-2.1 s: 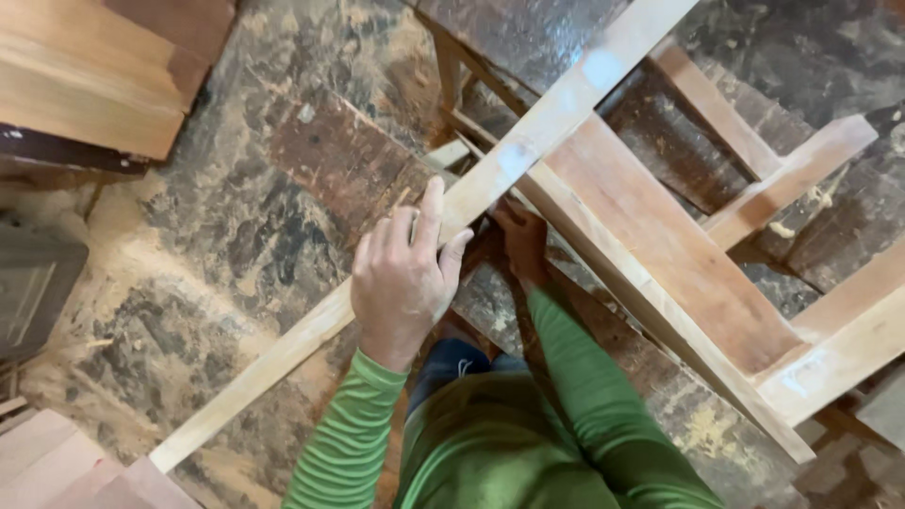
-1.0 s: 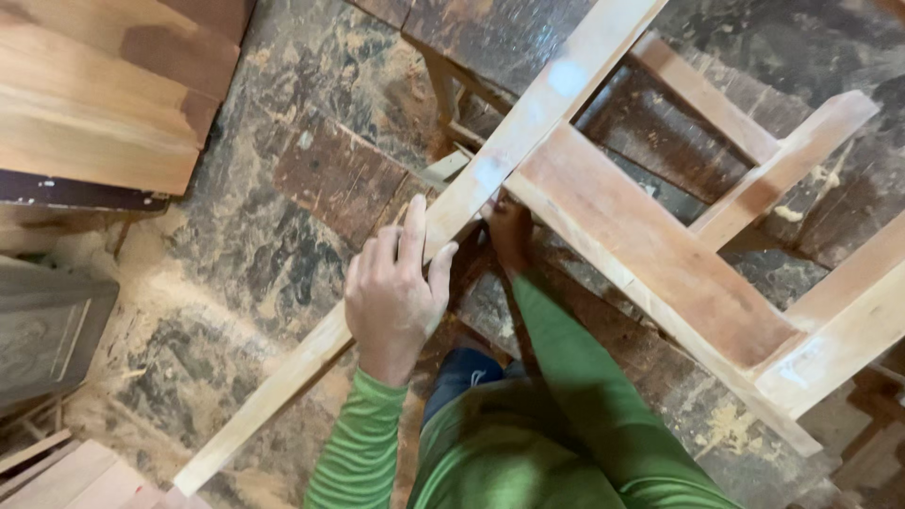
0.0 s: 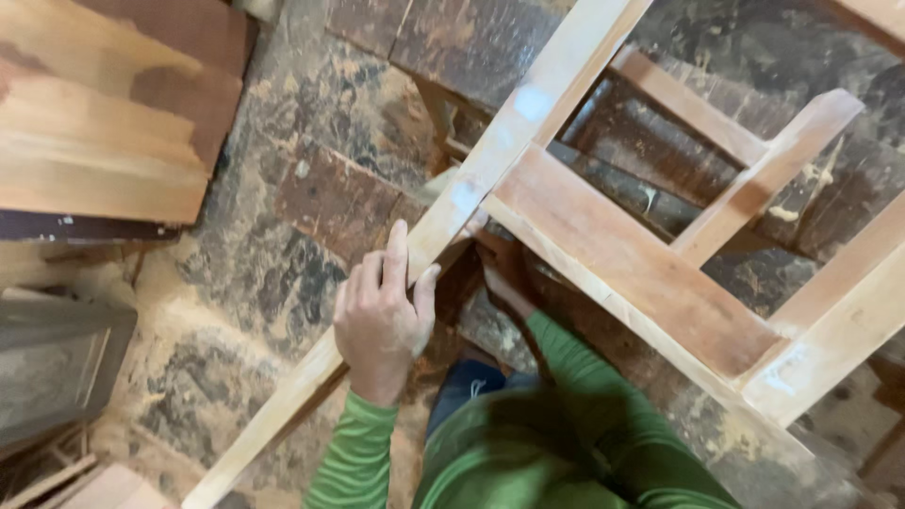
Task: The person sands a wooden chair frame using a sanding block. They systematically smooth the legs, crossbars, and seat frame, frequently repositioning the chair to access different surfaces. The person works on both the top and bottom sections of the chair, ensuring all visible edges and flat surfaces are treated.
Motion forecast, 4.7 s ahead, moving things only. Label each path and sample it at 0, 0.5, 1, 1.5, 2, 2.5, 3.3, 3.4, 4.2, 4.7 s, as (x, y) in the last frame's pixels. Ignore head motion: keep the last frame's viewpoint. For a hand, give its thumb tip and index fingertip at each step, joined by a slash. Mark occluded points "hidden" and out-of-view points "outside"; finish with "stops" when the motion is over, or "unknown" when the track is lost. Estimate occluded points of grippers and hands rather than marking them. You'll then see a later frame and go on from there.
wooden chair with slatted back: (566, 269) (562, 269) (570, 274) (574, 285) (563, 326) (551, 303) (423, 330) (417, 318) (367, 282) (295, 276)
small reddish-brown sanding block: hidden hidden hidden hidden (694, 375) hidden hidden hidden (369, 32) (540, 348)
left hand: (432, 266)/(395, 223) (432, 265)/(394, 221) (433, 262)/(396, 219) (436, 260)/(397, 218) (425, 297)/(386, 244) (270, 473)/(204, 452) (289, 432)/(284, 426) (295, 422)/(300, 414) (311, 399)/(320, 407) (473, 374)/(433, 342)
right hand: (477, 245)/(474, 235) (480, 243)/(471, 227) (478, 243)/(472, 231) (506, 246)/(502, 239) (708, 368)/(701, 362) (726, 285)/(736, 280) (699, 92)/(705, 75) (625, 66)/(630, 50) (371, 16)/(378, 23) (552, 349)/(549, 355)

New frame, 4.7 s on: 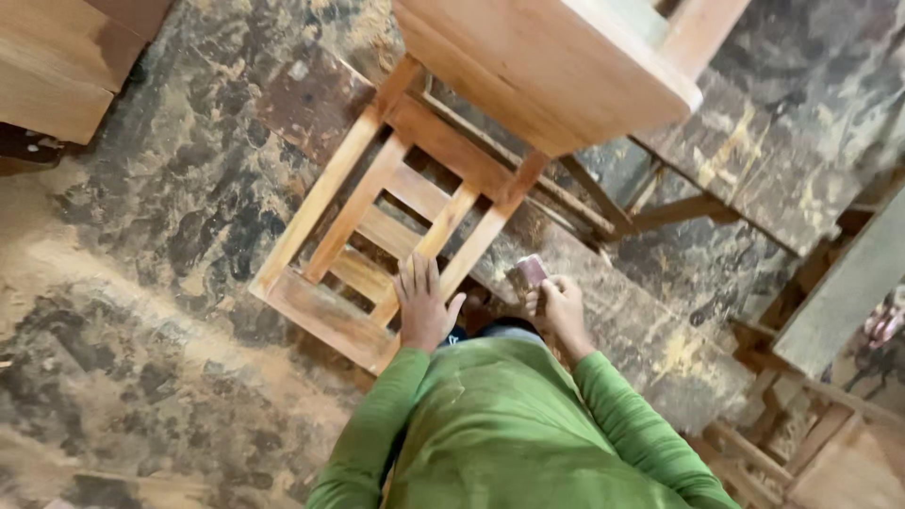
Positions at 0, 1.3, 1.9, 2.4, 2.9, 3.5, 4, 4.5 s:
small reddish-brown sanding block: (532, 271) (433, 289) (389, 231) (369, 218) (354, 239) (373, 315) (372, 294) (372, 268)
left hand: (464, 295)/(429, 258) (327, 352)/(299, 330) (308, 268)/(298, 227) (290, 215)/(281, 191) (297, 234)/(300, 227) (338, 258)/(343, 249) (336, 245)/(340, 238) (312, 192)/(317, 191)
right hand: (543, 272)/(539, 278) (440, 300)/(442, 297) (391, 237)/(391, 227) (369, 222)/(371, 225) (355, 251)/(358, 240) (366, 318)/(388, 313) (373, 288)/(378, 295) (375, 263)/(380, 268)

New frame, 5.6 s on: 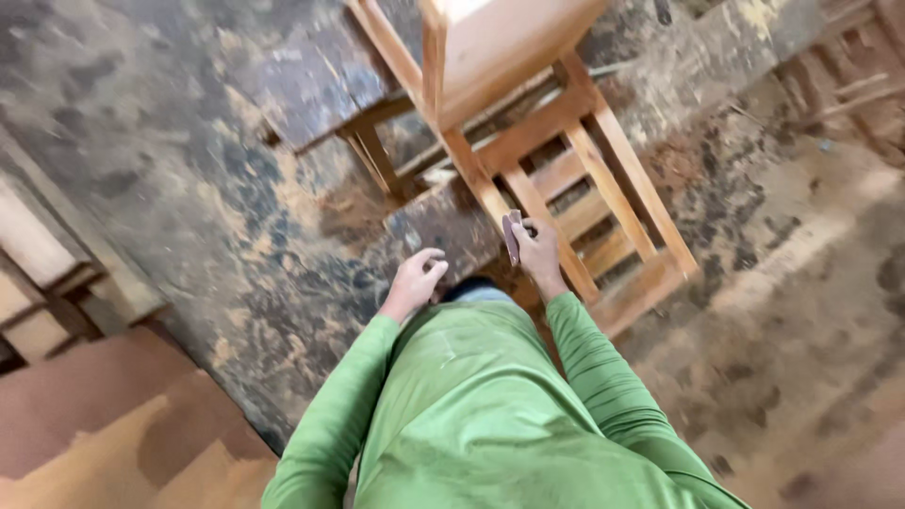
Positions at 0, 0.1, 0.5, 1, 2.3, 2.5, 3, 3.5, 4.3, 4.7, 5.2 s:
small reddish-brown sanding block: (512, 236) (510, 224) (433, 167) (384, 142) (377, 224) (404, 256) (478, 357) (539, 339) (603, 300) (575, 261) (570, 260)
left hand: (443, 265)/(440, 254) (433, 261)/(431, 249) (434, 184)/(431, 170) (384, 130)/(381, 132) (373, 217)/(378, 227) (387, 242)/(390, 238) (425, 281)/(441, 250) (469, 267)/(478, 238) (540, 244)/(530, 209) (534, 245)/(524, 209) (528, 232)/(510, 208)
right hand: (512, 222)/(512, 226) (512, 213)/(510, 214) (440, 173)/(440, 168) (446, 136)/(437, 140) (369, 229)/(383, 222) (402, 262)/(408, 257) (475, 363)/(481, 353) (539, 350)/(547, 340) (599, 304)/(609, 287) (578, 271)/(571, 248) (575, 273)/(566, 251)

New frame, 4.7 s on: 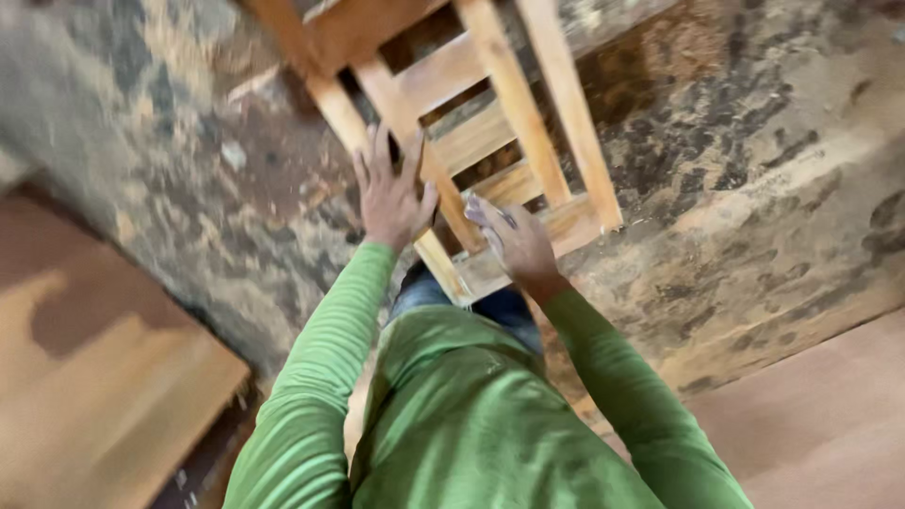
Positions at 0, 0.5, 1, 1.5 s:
small reddish-brown sanding block: (482, 216) (478, 211) (485, 193) (489, 209)
left hand: (432, 185)/(414, 131) (425, 164)/(395, 127) (431, 177)/(403, 142) (446, 182)/(416, 149)
right hand: (485, 230)/(477, 198) (484, 229)/(472, 200) (488, 197)/(498, 196) (492, 208)/(495, 208)

